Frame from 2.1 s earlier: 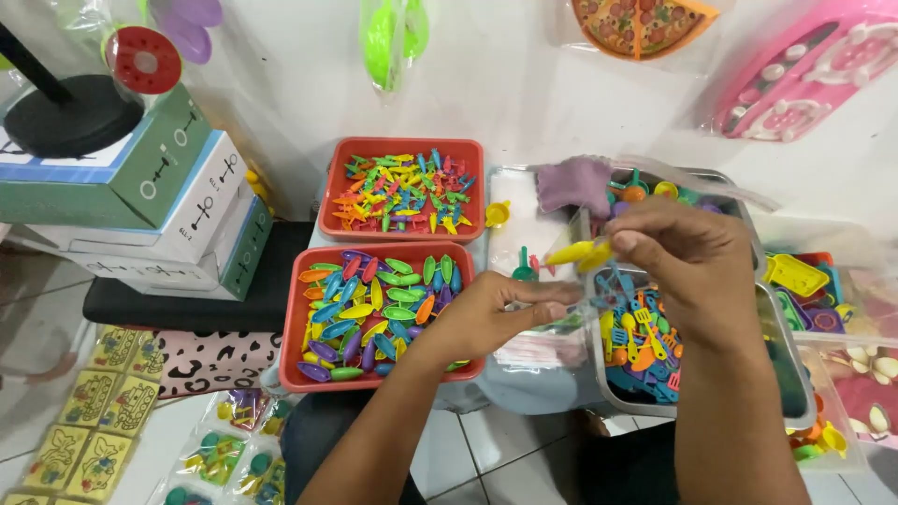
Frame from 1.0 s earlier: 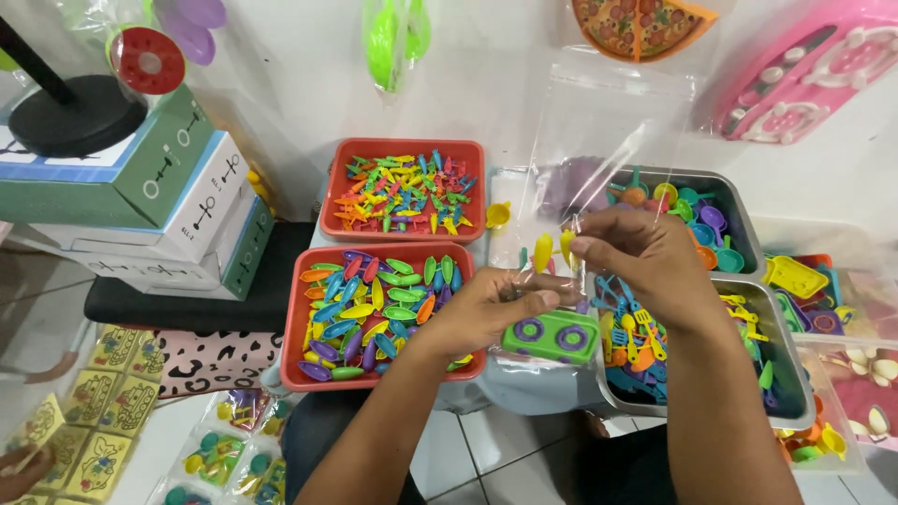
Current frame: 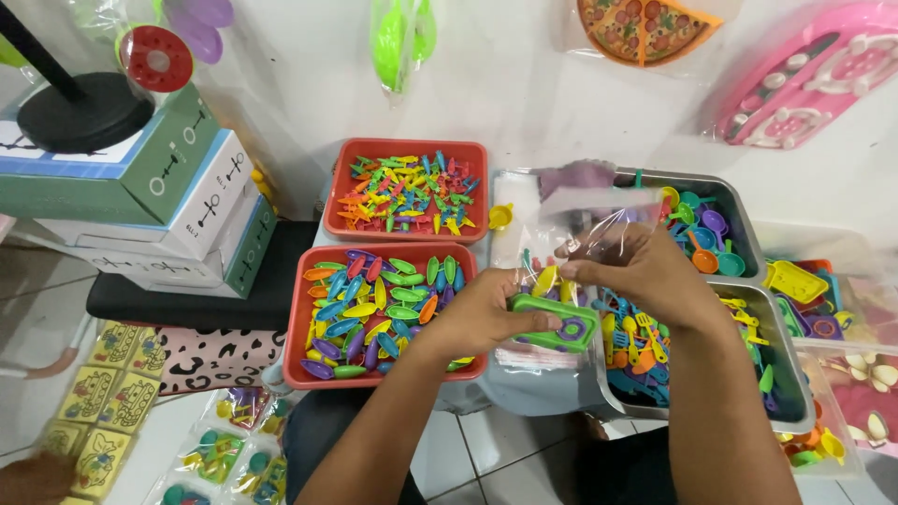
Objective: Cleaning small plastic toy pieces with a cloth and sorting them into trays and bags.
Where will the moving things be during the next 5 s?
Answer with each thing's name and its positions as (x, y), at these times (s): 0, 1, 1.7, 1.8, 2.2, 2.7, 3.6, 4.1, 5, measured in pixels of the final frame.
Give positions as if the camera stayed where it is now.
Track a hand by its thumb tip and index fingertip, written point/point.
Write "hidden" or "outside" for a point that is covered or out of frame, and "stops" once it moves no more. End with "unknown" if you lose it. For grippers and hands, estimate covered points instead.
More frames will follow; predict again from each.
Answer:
clear plastic zip bag: (582, 255) (578, 248) (572, 239) (573, 239) (564, 240) (548, 248) (522, 254) (521, 252) (603, 274)
green toy stove: (556, 324) (558, 304) (555, 294) (556, 294) (556, 290) (551, 294) (520, 327) (513, 329) (559, 339)
pair of yellow toy corn pieces: (554, 283) (558, 280) (545, 278) (545, 278) (540, 280) (530, 281) (504, 334) (498, 333) (511, 361)
left hand: (544, 327)/(557, 298) (553, 337)/(559, 286) (550, 329)/(552, 283) (550, 328)/(552, 282) (553, 316)/(555, 281) (554, 311)/(554, 283) (518, 245)/(527, 233) (515, 237)/(531, 223) (577, 311)/(589, 288)
right hand: (570, 275)/(570, 266) (564, 271)/(571, 250) (575, 252)/(574, 227) (571, 259)/(576, 233) (557, 265)/(562, 228) (553, 283)/(556, 240) (567, 266)/(554, 264) (551, 264)/(558, 258) (725, 280)/(712, 266)

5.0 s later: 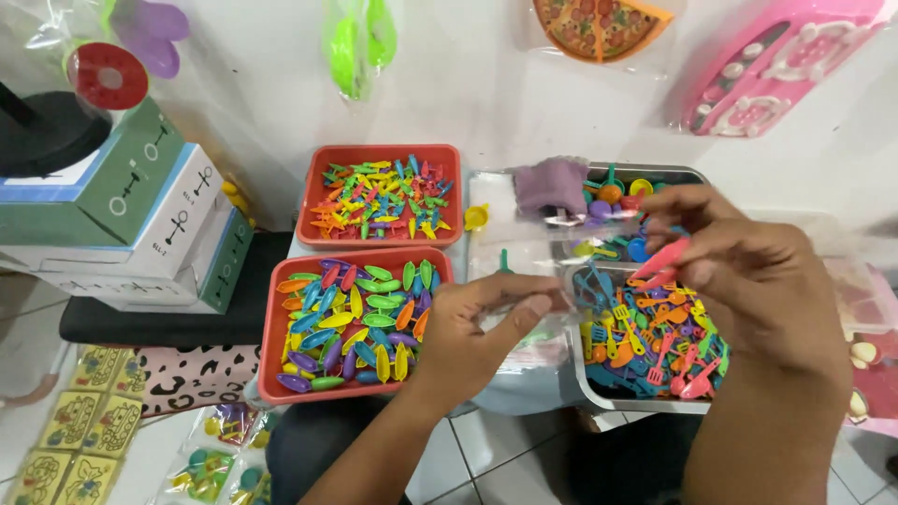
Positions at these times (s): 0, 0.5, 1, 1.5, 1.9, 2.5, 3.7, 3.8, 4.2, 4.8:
clear plastic zip bag: (568, 274) (522, 303) (518, 304) (522, 300) (517, 293) (515, 266) (497, 211) (502, 207) (529, 218) (552, 200)
green toy stove: (528, 341) (511, 380) (510, 380) (512, 381) (509, 378) (513, 361) (488, 302) (486, 303) (496, 302) (519, 280)
pair of yellow toy corn pieces: (485, 365) (493, 380) (493, 384) (495, 385) (491, 380) (495, 365) (480, 305) (478, 306) (488, 307) (504, 278)
pair of pink toy pieces: (661, 265) (561, 236) (556, 237) (548, 259) (539, 248) (541, 261) (528, 223) (531, 229) (550, 238) (565, 222)
left hand: (544, 312)/(555, 288) (521, 271)/(530, 261) (529, 283)/(535, 264) (529, 280)/(532, 261) (519, 264)/(521, 249) (525, 281)/(502, 216) (495, 261)/(494, 226) (495, 265)/(483, 211) (515, 231)/(510, 210) (532, 317)/(495, 186)
right hand: (687, 274)/(673, 261) (586, 243)/(575, 229) (579, 244)/(572, 229) (572, 254)/(561, 245) (544, 264)/(536, 232) (538, 295)/(533, 273) (510, 304)/(504, 287) (510, 307)/(503, 288) (526, 299)/(517, 289) (542, 272)/(538, 259)

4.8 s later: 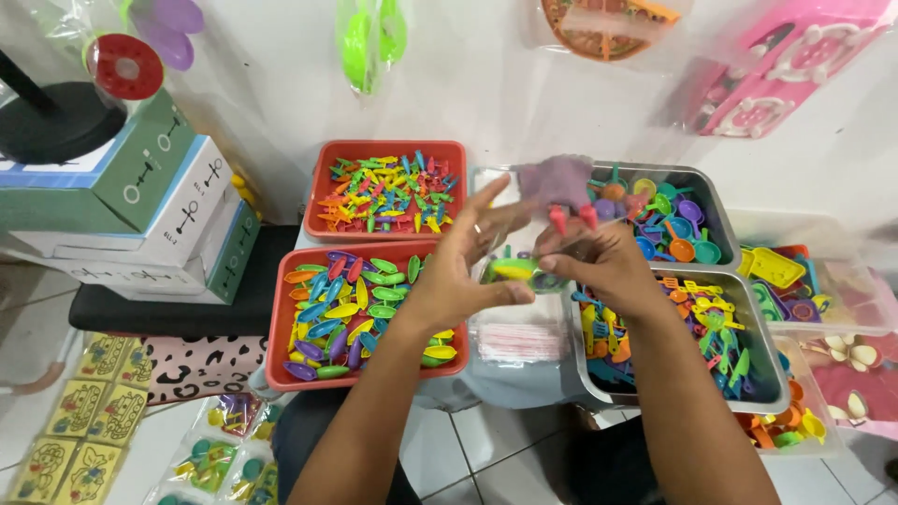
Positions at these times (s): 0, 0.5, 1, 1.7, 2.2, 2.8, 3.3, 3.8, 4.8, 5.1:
clear plastic zip bag: (561, 196) (636, 171) (634, 173) (626, 178) (603, 198) (620, 182) (611, 181) (600, 178) (560, 215) (558, 219)
pair of pink toy pieces: (572, 217) (575, 223) (566, 245) (558, 255) (555, 261) (559, 268) (557, 273) (548, 260) stops
left hand: (539, 306)/(506, 181) (535, 289)/(534, 257) (532, 288)/(532, 262) (530, 296)/(532, 268) (527, 296)/(531, 264) (532, 303)/(532, 277) (533, 296)/(532, 271) (528, 284)/(524, 259) (526, 274)/(519, 248) (531, 277)/(527, 254)
right hand: (548, 268)/(545, 255) (605, 222)/(599, 188) (581, 244)/(579, 237) (573, 248)/(567, 244) (577, 253)/(570, 237) (569, 252)/(568, 214) (566, 253)/(562, 201) (556, 250)/(557, 232) (555, 257)/(557, 234) (565, 233)/(559, 223)

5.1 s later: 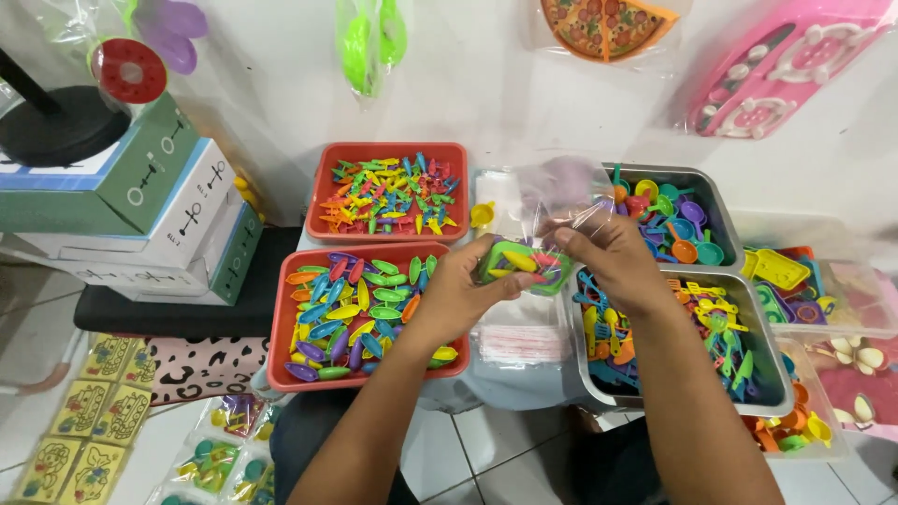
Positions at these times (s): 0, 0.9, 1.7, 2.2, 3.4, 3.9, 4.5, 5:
clear plastic zip bag: (554, 222) (508, 262) (506, 267) (488, 273) (509, 292) (511, 278) (543, 256) (581, 243)
green toy stove: (523, 265) (498, 339) (495, 339) (487, 339) (506, 336) (507, 341) (518, 298) (541, 338)
pair of yellow toy corn pieces: (512, 265) (485, 341) (481, 335) (473, 336) (492, 333) (490, 344) (505, 344) (515, 344)
pair of pink toy pieces: (543, 262) (508, 340) (503, 333) (494, 336) (512, 334) (513, 339) (535, 342) (551, 344)
yellow toy pot: (481, 215) (481, 215) (547, 190) (610, 166) (532, 248) (510, 254) (528, 262) (551, 288)
left hand: (527, 281)/(524, 257) (490, 234)/(493, 218) (483, 234)/(488, 220) (495, 243)/(497, 230) (534, 282)/(533, 247) (502, 244)/(507, 218) (539, 328)/(543, 260) (539, 335)/(552, 289)
right hand: (562, 236)/(555, 226) (533, 311)/(513, 288) (499, 213)/(505, 203) (631, 171)/(640, 157) (551, 252)/(554, 236) (533, 264)/(533, 224) (550, 249)/(556, 237) (605, 216)/(605, 198)

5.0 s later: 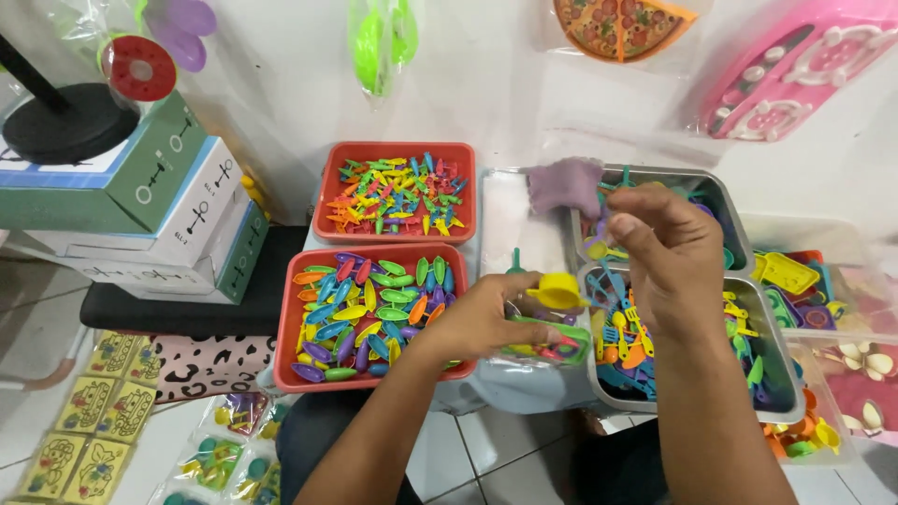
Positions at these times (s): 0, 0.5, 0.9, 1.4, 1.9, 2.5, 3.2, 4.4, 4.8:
clear plastic zip bag: (589, 245) (529, 202) (391, 165) (503, 173) (573, 203) (625, 250) (584, 222) (537, 202) (530, 197)
green toy stove: (547, 341) (535, 315) (478, 248) (503, 279) (518, 303) (527, 309) (540, 324) (522, 293) (508, 286)
pair of yellow toy corn pieces: (521, 346) (511, 317) (456, 262) (483, 288) hidden hidden (512, 324) (505, 294) (491, 288)
pair of pink toy pieces: (557, 348) (542, 314) (478, 245) (506, 283) (514, 307) (525, 317) (538, 328) (532, 294) (517, 291)
yellow toy pot: (558, 290) (515, 269) (431, 219) (476, 244) (500, 271) (534, 296) (524, 285) (503, 269) (492, 268)
teal toy frying pan: (515, 267) (515, 267) (515, 267) (556, 230) (609, 182) (698, 218) (560, 273) (546, 272) (532, 271)
left hand: (545, 338)/(559, 291) (544, 299)/(543, 252) (459, 213)/(445, 200) (509, 266)/(498, 224) (523, 295)/(521, 260) (550, 320)/(552, 290) (551, 309)/(546, 280) (491, 240)/(519, 232) (490, 232)/(501, 217)
right hand: (615, 218)/(615, 200) (565, 248)/(559, 220) (540, 274)/(528, 257) (547, 275)/(539, 262) (650, 198)/(643, 178) (735, 217)/(752, 198) (636, 240)/(637, 158) (566, 239)/(557, 232) (566, 248)/(566, 233)

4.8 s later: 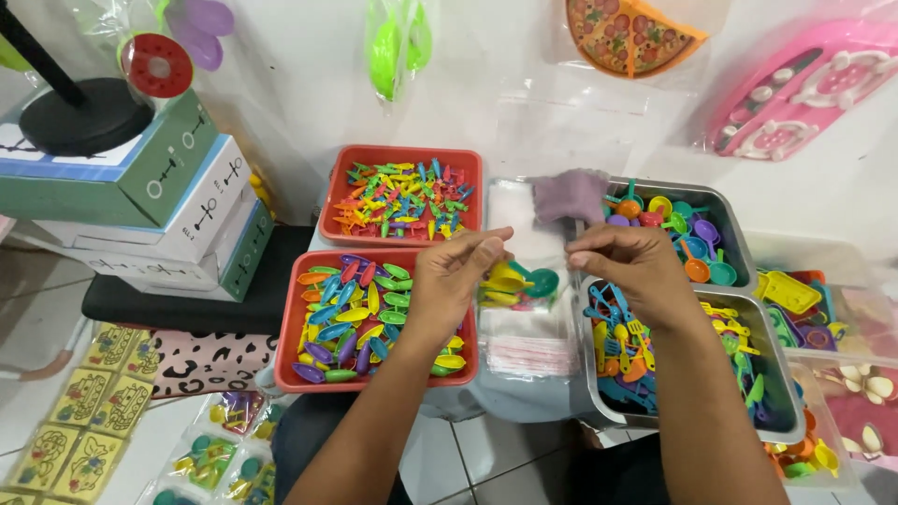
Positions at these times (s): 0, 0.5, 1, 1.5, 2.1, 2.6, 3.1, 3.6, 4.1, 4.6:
clear plastic zip bag: (540, 210) (536, 226) (534, 264) (544, 280) (537, 250) (535, 246) (540, 258) (515, 272) (492, 272) (489, 278)
green toy stove: (516, 296) (525, 290) (526, 289) (551, 307) (550, 289) (541, 289) (546, 304) (527, 313) (503, 305) (504, 306)
pair of yellow toy corn pieces: (500, 297) (507, 293) (506, 290) (530, 306) (519, 295) (513, 293) (523, 301) (504, 304) hidden hidden
pair of pink toy pieces: (525, 302) (536, 304) (548, 306) (560, 308) (550, 281) (544, 280) (554, 288) (534, 293) hidden hidden
yellow toy pot: (501, 278) (511, 278) (513, 272) (530, 280) (513, 249) (508, 247) (521, 253) (495, 264) (496, 275) (494, 275)
teal toy frying pan: (540, 282) (550, 277) (552, 273) (570, 287) (556, 244) (550, 242) (560, 246) (534, 259) hidden hidden
left hand: (501, 243)/(511, 229) (500, 247)/(470, 202) (506, 247)/(499, 238) (539, 291)/(507, 211) (528, 279)/(523, 246) (520, 272)/(517, 244) (537, 279)/(533, 251) (408, 258)/(514, 227) (419, 253)/(507, 230) (443, 247)/(514, 223)
right hand: (574, 261)/(574, 246) (580, 253)/(601, 213) (579, 259)/(585, 239) (591, 251)/(596, 243) (724, 191)/(621, 184) (675, 204)/(593, 200) (553, 287)/(554, 263) (529, 291)/(526, 241) (468, 332)/(489, 232) (468, 324)/(480, 238)

